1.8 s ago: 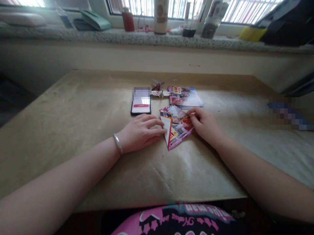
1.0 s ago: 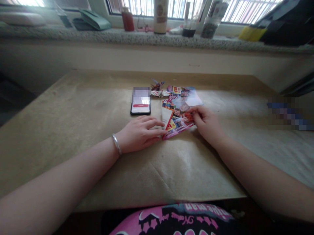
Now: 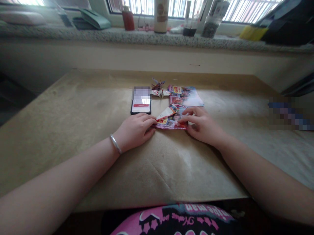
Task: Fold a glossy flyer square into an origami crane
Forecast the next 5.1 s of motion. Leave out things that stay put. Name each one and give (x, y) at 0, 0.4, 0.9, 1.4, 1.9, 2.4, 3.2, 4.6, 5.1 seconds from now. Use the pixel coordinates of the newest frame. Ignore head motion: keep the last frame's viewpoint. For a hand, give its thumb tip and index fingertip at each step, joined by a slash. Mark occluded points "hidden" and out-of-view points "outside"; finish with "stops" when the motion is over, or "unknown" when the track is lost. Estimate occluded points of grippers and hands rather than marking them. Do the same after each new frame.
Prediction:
glossy flyer square: (174, 119) (175, 118) (176, 119) (180, 122) (181, 123) (180, 122) (180, 124) (171, 124) (172, 126)
left hand: (155, 129)/(157, 126) (155, 129)/(160, 123) (158, 137)/(165, 126) (159, 138)/(171, 135) (158, 137)/(166, 137) (158, 135)/(166, 133) (157, 135)/(166, 132) (159, 138)/(169, 133) (159, 137)/(167, 132)
right hand: (188, 125)/(178, 123) (181, 128)/(177, 125) (186, 132)/(182, 134) (192, 133)/(181, 132) (185, 123)/(189, 127) (186, 123)/(193, 125) (183, 127)/(185, 130) (173, 126)/(176, 128) (173, 127)/(177, 128)

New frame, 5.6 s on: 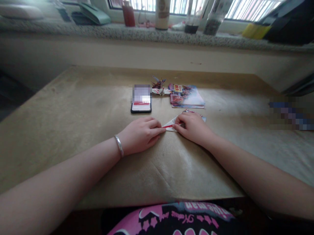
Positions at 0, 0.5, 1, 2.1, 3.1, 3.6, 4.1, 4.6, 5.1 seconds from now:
glossy flyer square: (172, 125) (172, 125) (173, 124) (173, 124) (181, 122) (182, 122) (183, 122) (182, 122) (177, 120)
left hand: (160, 136)/(167, 131) (161, 136)/(167, 131) (159, 135)/(164, 132) (153, 130)/(160, 130) (164, 139)/(171, 130) (162, 139)/(171, 131) stops
right hand: (174, 125)/(177, 127) (174, 125)/(178, 127) (175, 126)/(177, 127) (174, 126)/(178, 127) (184, 125)/(185, 125) (187, 124)/(188, 124) (189, 124)/(191, 124) (192, 122)/(186, 125) (177, 131)/(170, 133)

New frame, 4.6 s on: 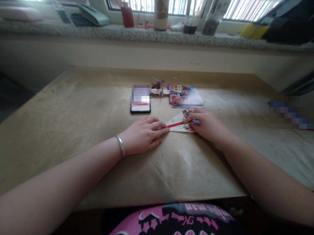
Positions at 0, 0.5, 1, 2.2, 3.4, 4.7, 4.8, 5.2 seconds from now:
glossy flyer square: (181, 122) (177, 120) (176, 123) (175, 120) (178, 120) (177, 120) (175, 119) (174, 118)
left hand: (162, 139)/(170, 131) (163, 140)/(172, 130) (161, 139)/(170, 131) (155, 136)/(162, 134) (156, 136)/(160, 135) (159, 135)/(162, 133) (159, 136)/(165, 132) (163, 136)/(168, 132)
right hand: (192, 122)/(185, 125) (177, 131)/(170, 133) (181, 132)/(177, 135) (184, 128)/(177, 132) (198, 126)/(190, 130) (188, 126)/(182, 128) (183, 130)/(176, 132) (180, 132)/(170, 132)

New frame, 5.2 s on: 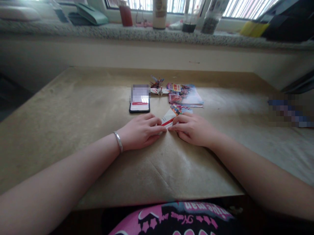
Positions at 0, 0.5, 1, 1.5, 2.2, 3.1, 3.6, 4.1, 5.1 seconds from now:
glossy flyer square: (172, 117) (172, 118) (172, 118) (174, 119) (176, 120) (170, 120) (168, 123) (167, 122) (169, 130)
left hand: (161, 135)/(166, 131) (154, 136)/(161, 134) (151, 136)/(156, 137) (148, 136)/(152, 138) (149, 136)/(151, 137) (154, 130)/(158, 131) (154, 136)/(162, 123) (154, 145)/(164, 129) (158, 131)/(162, 115)
right hand: (178, 131)/(169, 131) (179, 131)/(170, 132) (181, 131)/(171, 131) (187, 130)/(179, 131) (200, 124)/(195, 130) (181, 124)/(176, 115) (181, 125)/(174, 114) (183, 122)/(178, 122) (180, 128)/(173, 128)

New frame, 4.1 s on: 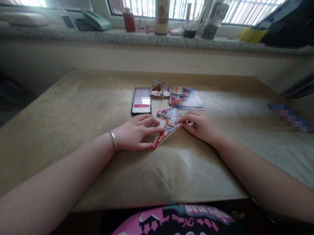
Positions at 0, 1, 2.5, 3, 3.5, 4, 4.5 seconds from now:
glossy flyer square: (168, 124) (170, 132) (168, 132) (166, 126) (166, 122) (167, 117) (165, 119)
left hand: (155, 146)/(165, 130) (160, 132)/(163, 117) (151, 132)/(151, 134) (147, 123)/(148, 126) (146, 125)/(146, 128) (149, 125)/(143, 127) (150, 124)/(144, 125)
right hand: (184, 124)/(179, 124) (181, 130)/(174, 130) (183, 130)/(176, 127) (184, 131)/(179, 132) (187, 128)/(186, 130) (186, 122)/(187, 125) (182, 125)/(181, 121)

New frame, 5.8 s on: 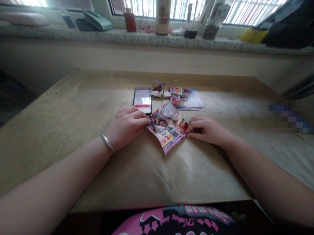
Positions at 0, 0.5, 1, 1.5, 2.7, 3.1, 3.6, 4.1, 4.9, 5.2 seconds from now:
glossy flyer square: (167, 127) (166, 125) (164, 123) (163, 121) (162, 120) (163, 120) (162, 119) stops
left hand: (146, 124)/(149, 124) (156, 140)/(161, 138) (153, 135)/(157, 131) (162, 142)/(162, 137) (162, 132)/(156, 139) (157, 129)/(152, 133) (156, 128)/(151, 129) (155, 127)/(150, 130) (157, 137)/(154, 133) (155, 135)/(154, 129)
right hand: (188, 135)/(187, 136) (185, 133)/(184, 134) (184, 131)/(184, 132) (184, 132)/(183, 132) (180, 136)/(174, 138) (179, 130)/(175, 131) (178, 131)/(173, 131) (177, 130)/(172, 130) stops

